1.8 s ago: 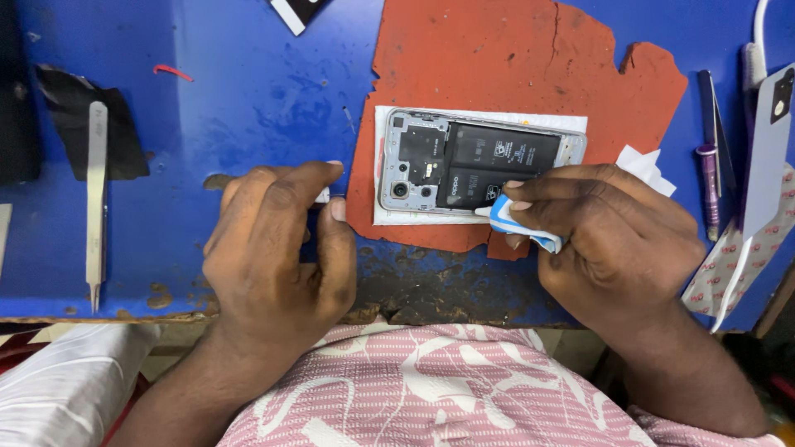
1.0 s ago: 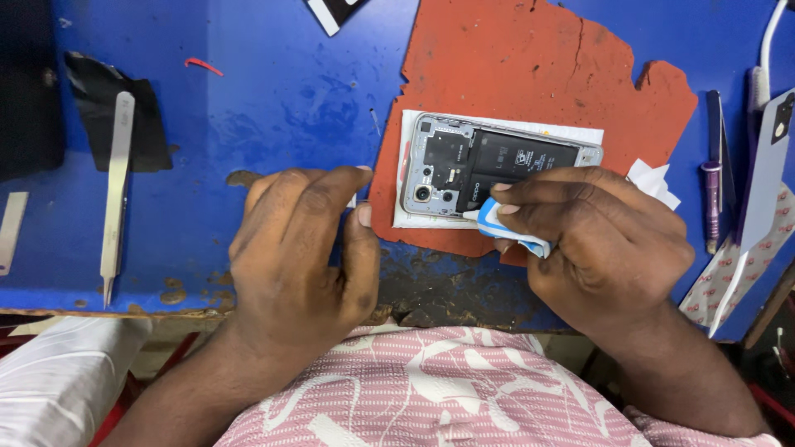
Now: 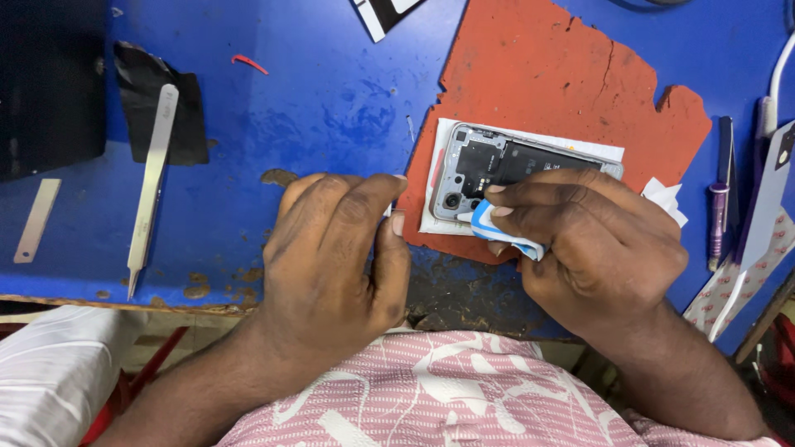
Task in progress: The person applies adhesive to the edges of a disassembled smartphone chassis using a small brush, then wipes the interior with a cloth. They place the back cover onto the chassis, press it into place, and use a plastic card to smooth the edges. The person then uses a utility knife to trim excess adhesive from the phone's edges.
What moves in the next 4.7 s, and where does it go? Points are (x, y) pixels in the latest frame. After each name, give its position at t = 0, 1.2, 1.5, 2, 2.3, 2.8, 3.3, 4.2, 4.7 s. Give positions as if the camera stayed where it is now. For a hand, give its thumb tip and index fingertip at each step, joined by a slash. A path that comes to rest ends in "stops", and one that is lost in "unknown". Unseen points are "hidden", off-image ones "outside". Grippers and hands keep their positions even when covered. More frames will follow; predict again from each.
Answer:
blue and white glue tube: (499, 227) (483, 210) (489, 198) (501, 174) (514, 160) (602, 135) (573, 155) (465, 139) (440, 206)
small white glue cap: (388, 211) (394, 219) (393, 219) (391, 223) (405, 218) (432, 209) (469, 198) (390, 230) (362, 217)
left hand: (388, 222)/(394, 181) (386, 226)/(394, 187) (384, 228)/(396, 189) (387, 232)/(392, 199) (396, 231)/(396, 216) (320, 274)/(350, 224) (423, 282)/(435, 257) (319, 331)/(332, 313) (333, 329)/(337, 300)
right hand: (508, 203)/(514, 220) (497, 181)/(501, 204) (525, 185)/(508, 186) (536, 150)/(521, 161) (544, 129)/(531, 148) (584, 138)/(596, 120) (507, 119)/(509, 93) (469, 147)/(444, 107) (464, 254)/(441, 183)

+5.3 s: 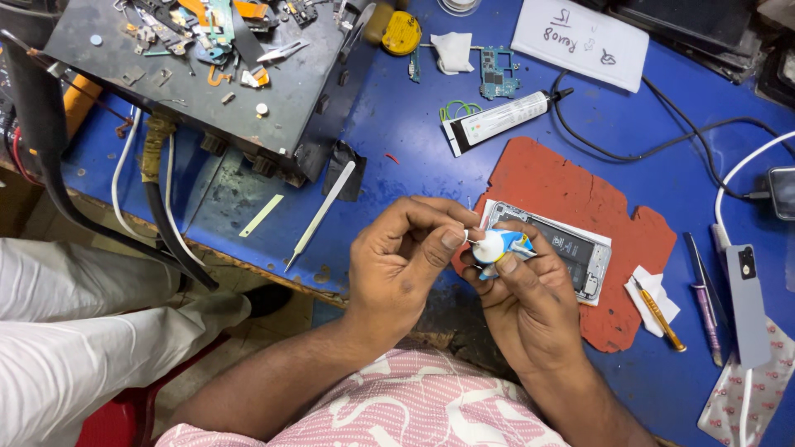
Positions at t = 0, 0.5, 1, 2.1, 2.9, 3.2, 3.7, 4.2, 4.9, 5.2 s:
blue and white glue tube: (503, 247) (516, 257) (446, 223) (377, 163) stops
small white glue cap: (466, 235) (467, 247) (403, 203) (408, 146) stops
iridescent phone back cover: (748, 305) (748, 305) (748, 305) (794, 346) (557, 231) (531, 230) (532, 227) (530, 226) (545, 232) (553, 230)
left hand: (452, 234)/(454, 232) (479, 253)/(469, 238) (486, 248)/(457, 188) (385, 199)/(396, 191) (452, 216)/(461, 199) (465, 231)/(472, 220) (466, 244)/(474, 228) (465, 256)/(476, 239) (467, 252)/(479, 239) (492, 257)/(509, 235)
right hand: (511, 257)/(499, 232) (507, 265)/(521, 240) (547, 299)/(561, 258) outside (560, 279)/(561, 233) (530, 284)/(519, 245) (531, 286)/(517, 244) (527, 282)/(513, 240) (546, 300)/(547, 261) (548, 296)/(548, 257)

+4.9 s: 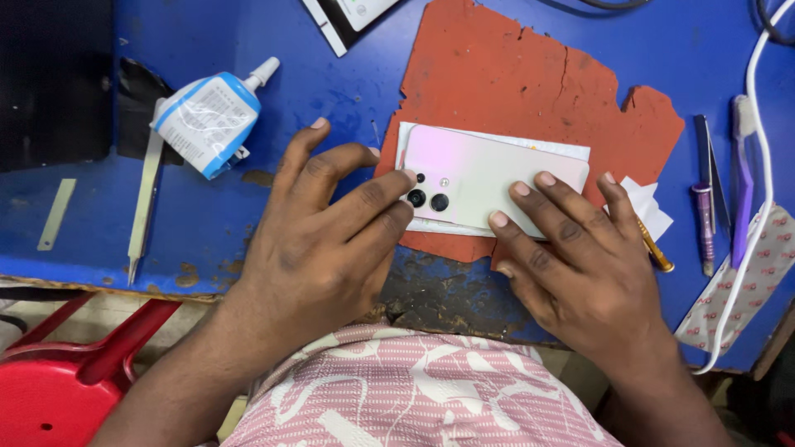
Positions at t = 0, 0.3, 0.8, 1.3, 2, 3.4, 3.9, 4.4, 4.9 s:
iridescent phone back cover: (491, 181) (505, 177) (506, 182) (506, 179) (517, 178) (517, 180) (521, 183) (527, 193) (507, 195)
left hand: (389, 232)/(402, 213) (424, 234)/(443, 201) (450, 245)/(473, 200) (451, 236)/(483, 194) (478, 214)/(500, 170) (476, 199)/(476, 181) (485, 200)/(481, 179) (488, 207)/(481, 182) (455, 220)/(469, 164)
right hand: (499, 266)/(496, 221) (500, 261)/(498, 215) (532, 258)/(531, 229) (546, 243)/(531, 230) (547, 249)/(531, 227) (533, 235)/(526, 227) (541, 239)/(524, 221) (572, 214)/(578, 198) (515, 232)/(527, 185)

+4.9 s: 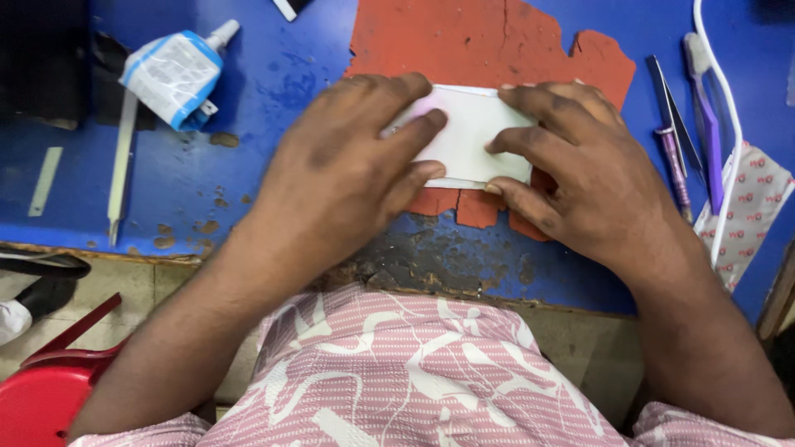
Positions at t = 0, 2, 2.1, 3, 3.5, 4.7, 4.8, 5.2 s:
smartphone chassis: (462, 142) (495, 31) (506, 73) (446, 90) (455, 88) outside (296, 1) (418, 157)
black phone display panel: hidden (475, 54) (489, 96) (451, 91) (455, 90) outside (300, 10) (425, 167)
white packet with orange print: (462, 184) (462, 184) (462, 184) (462, 184) (462, 184) (460, 127) (545, 91) (738, 58)
left hand: (430, 176)/(434, 119) (456, 83)/(465, 52) (459, 95)/(462, 65) (429, 78)/(437, 41) (432, 78)/(436, 45) outside (284, 12)/outside (434, 170)/(448, 139)

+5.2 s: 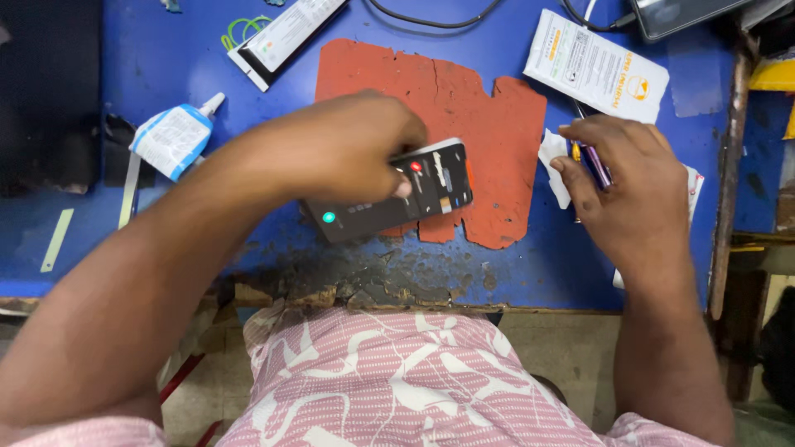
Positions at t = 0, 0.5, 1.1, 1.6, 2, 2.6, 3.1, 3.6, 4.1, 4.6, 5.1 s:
smartphone chassis: (391, 190) (406, 178) (411, 176) (414, 183) stops
black phone display panel: (391, 190) (420, 176) (420, 173) (421, 170) (423, 132) (422, 118) (425, 118) (425, 115) (425, 112) (422, 134) (422, 134)
left hand: (398, 190)/(407, 166) (408, 169)/(430, 120) (385, 219)/(407, 139) (384, 200)/(401, 130) (384, 138)/(385, 121) (348, 122)/(376, 85) (373, 124)/(387, 94) (383, 117)/(397, 88) (381, 118)/(395, 78) (246, 118)/(231, 77) outside
right hand: (554, 160)/(567, 135) (493, 182)/(493, 159) (479, 171)/(494, 138) (497, 168)/(496, 148) (513, 148)/(507, 130) (534, 130)/(533, 107) (647, 113)/(659, 104) (685, 149)/(691, 147) (682, 151)/(686, 144) (618, 146)/(615, 144) (545, 152)/(549, 141)

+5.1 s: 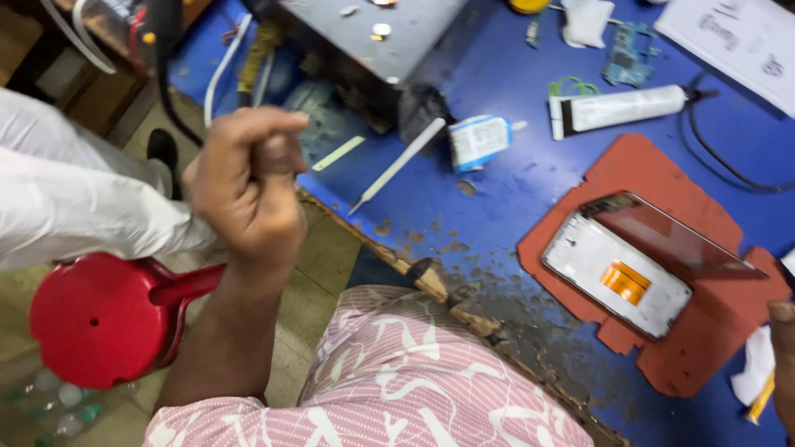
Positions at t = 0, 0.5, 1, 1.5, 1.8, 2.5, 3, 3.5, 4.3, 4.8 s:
black phone display panel: (671, 236) (671, 236) (671, 236) (671, 236) (685, 206) (654, 209) (633, 207) (655, 206) (683, 213) (688, 217)
thin flat metal blade: (338, 153) (328, 174) (567, 356) hidden hidden hidden hidden hidden (732, 243) (738, 246)
left hand: (297, 128)/(301, 127) (305, 207)/(316, 178) (519, 330)/(534, 320) (629, 202)/(699, 142) (628, 182)/(679, 160) (620, 185)/(656, 159) (625, 188)/(655, 158) (621, 183)/(658, 158) (621, 185)/(668, 164) (624, 187)/(670, 168)
right hand: (758, 308)/(768, 301) outside (623, 378)/(640, 344) outside (766, 205)/(745, 198) (693, 214)/(655, 180) (630, 199)/(632, 181) (714, 220)/(667, 196) outside/(750, 221) outside/(780, 224)

